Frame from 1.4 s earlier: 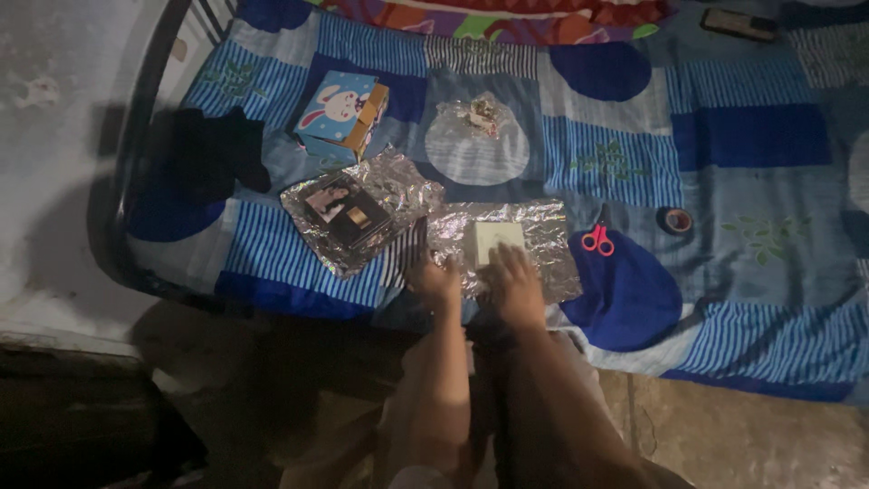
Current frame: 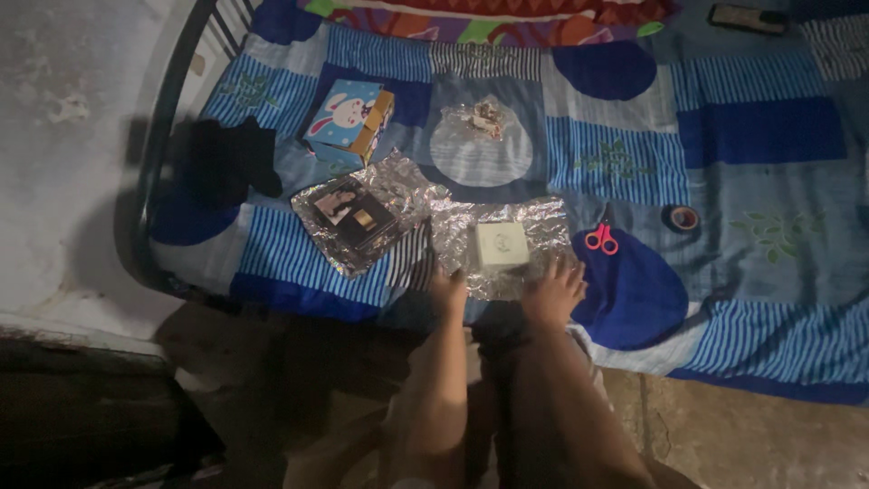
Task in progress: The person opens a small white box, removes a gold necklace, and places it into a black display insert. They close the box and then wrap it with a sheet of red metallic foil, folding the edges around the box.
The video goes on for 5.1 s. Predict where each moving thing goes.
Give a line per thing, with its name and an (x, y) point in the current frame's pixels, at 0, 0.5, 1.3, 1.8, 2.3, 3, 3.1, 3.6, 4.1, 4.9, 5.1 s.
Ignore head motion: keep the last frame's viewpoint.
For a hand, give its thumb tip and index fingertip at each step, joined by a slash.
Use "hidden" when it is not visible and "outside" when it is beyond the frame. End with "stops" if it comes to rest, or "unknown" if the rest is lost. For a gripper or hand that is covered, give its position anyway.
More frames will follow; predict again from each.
red and silver foil sheet: (505, 249) (503, 253) (503, 248) (506, 251) (507, 252) (524, 246) stops
left hand: (462, 265)/(446, 252) (473, 242)/(480, 221) (463, 236)/(447, 213) (445, 259)/(434, 257) (448, 260)/(438, 258) (501, 240)/(493, 225) (500, 235)/(495, 227) (495, 252)/(500, 233) (500, 260)/(508, 239) (503, 257)/(500, 235) (503, 252)/(501, 235)
right hand: (533, 281)/(555, 251) (552, 249)/(543, 218) (543, 239)/(548, 215) (508, 267)/(506, 247) (492, 270)/(496, 238) (500, 279)/(494, 257) (499, 280)/(496, 259) (522, 263)/(524, 268) (517, 278)/(518, 277) (519, 260)/(523, 252) (520, 261)/(523, 252)

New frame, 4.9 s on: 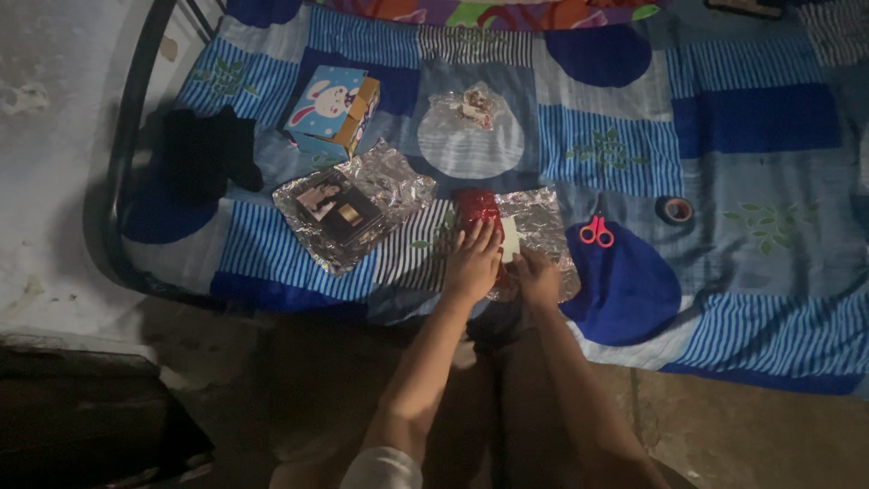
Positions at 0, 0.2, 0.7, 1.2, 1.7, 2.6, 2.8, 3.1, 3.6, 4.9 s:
red and silver foil sheet: (520, 242) (521, 241) (520, 241) (519, 242) (518, 243) (491, 230) (510, 244) (499, 245) stops
red-handled scissors: (596, 227) (596, 227) (596, 227) (596, 227) (596, 227) (596, 227) (596, 227) (596, 227) (604, 222) (570, 248)
dark tape roll: (675, 209) (675, 209) (675, 209) (675, 209) (675, 209) (675, 209) (675, 209) (675, 209) (675, 209) (538, 224)
left hand: (500, 255)/(498, 231) (500, 250)/(498, 232) (498, 247)/(497, 247) (512, 260)/(497, 240) (511, 262)/(500, 239) (504, 258)/(493, 231) (499, 258)/(470, 232) (453, 258)/(432, 246) (474, 262)/(464, 238) (515, 230)/(510, 205)
right hand: (517, 257)/(520, 248) (517, 258)/(521, 248) (516, 259)/(518, 249) (519, 260)/(519, 251) (565, 270)/(579, 263) (519, 269)/(515, 243) (564, 260)/(579, 255) (586, 271)/(598, 267) (598, 222)/(610, 231) (549, 254)/(568, 242)

